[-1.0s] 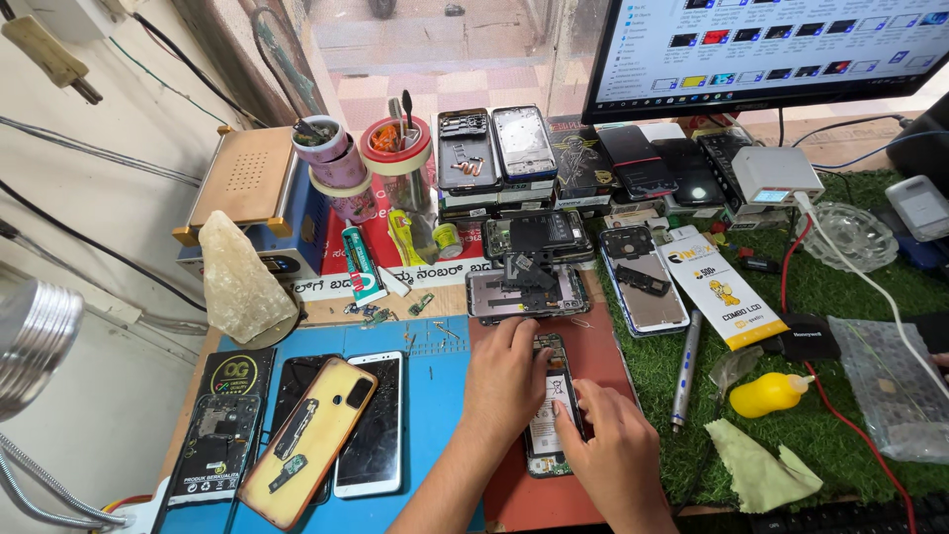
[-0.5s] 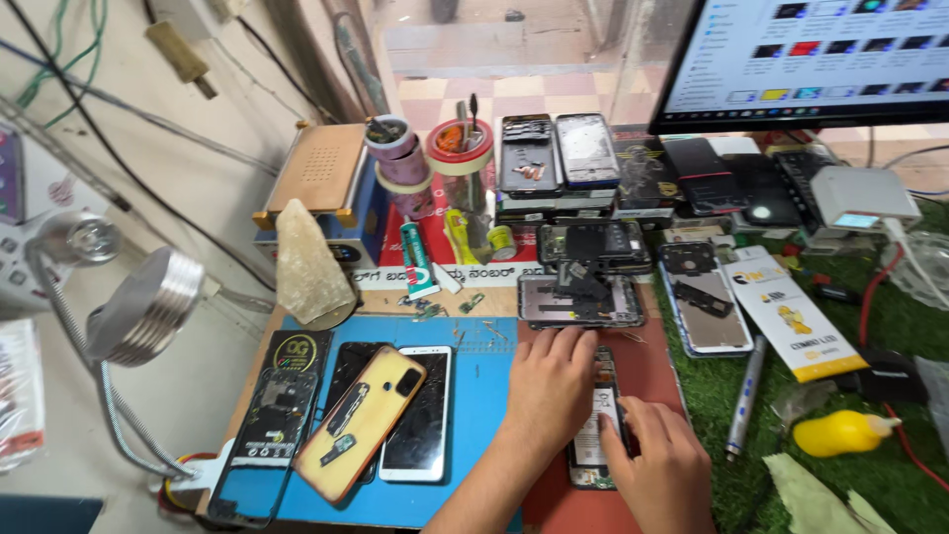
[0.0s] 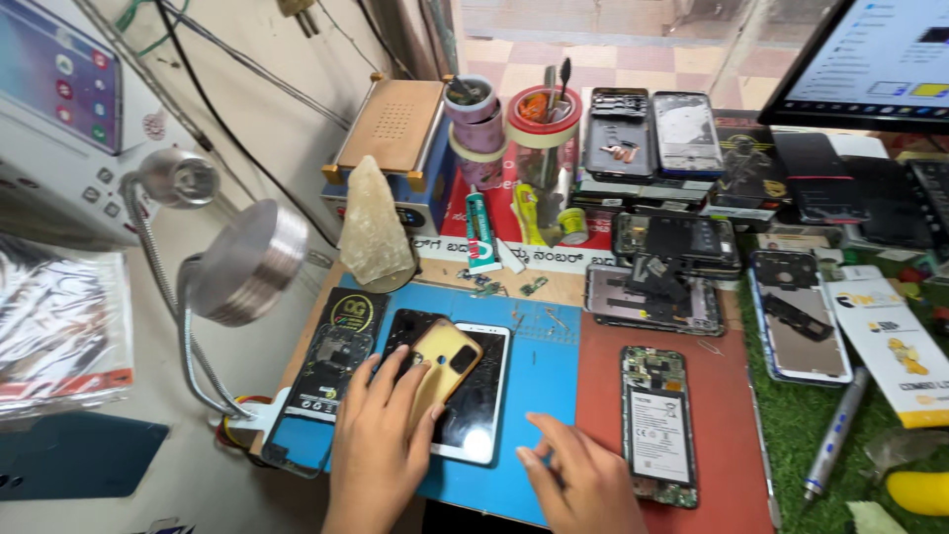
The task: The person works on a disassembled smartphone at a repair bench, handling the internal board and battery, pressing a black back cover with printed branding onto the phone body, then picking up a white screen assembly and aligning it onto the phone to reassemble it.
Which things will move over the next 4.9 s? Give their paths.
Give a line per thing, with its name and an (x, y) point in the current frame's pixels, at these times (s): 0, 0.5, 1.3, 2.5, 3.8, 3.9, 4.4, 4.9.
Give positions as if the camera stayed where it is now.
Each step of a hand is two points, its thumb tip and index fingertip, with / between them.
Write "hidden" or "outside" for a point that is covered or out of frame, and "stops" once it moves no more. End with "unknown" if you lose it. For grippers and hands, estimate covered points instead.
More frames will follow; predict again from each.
white smartphone with cracked screen: (472, 393) (472, 393) (469, 390) (788, 400) (771, 408) (768, 410) (693, 418) (686, 417)
yellow phone case with brown edges: (423, 386) (411, 380) (396, 384) stops
left hand: (439, 407)/(425, 361) (426, 407)/(398, 355) (461, 453)/(444, 426) (661, 396)/(666, 372) (711, 360)/(725, 344) (702, 364)/(722, 351) (627, 394)/(633, 385) (627, 399)/(632, 390)
right hand: (529, 454)/(537, 416) (472, 422)/(492, 380) (472, 420)/(511, 360) (808, 423)/(793, 394) (798, 430)/(786, 401) (795, 429)/(785, 400) (721, 425)/(719, 386) (710, 425)/(708, 387)

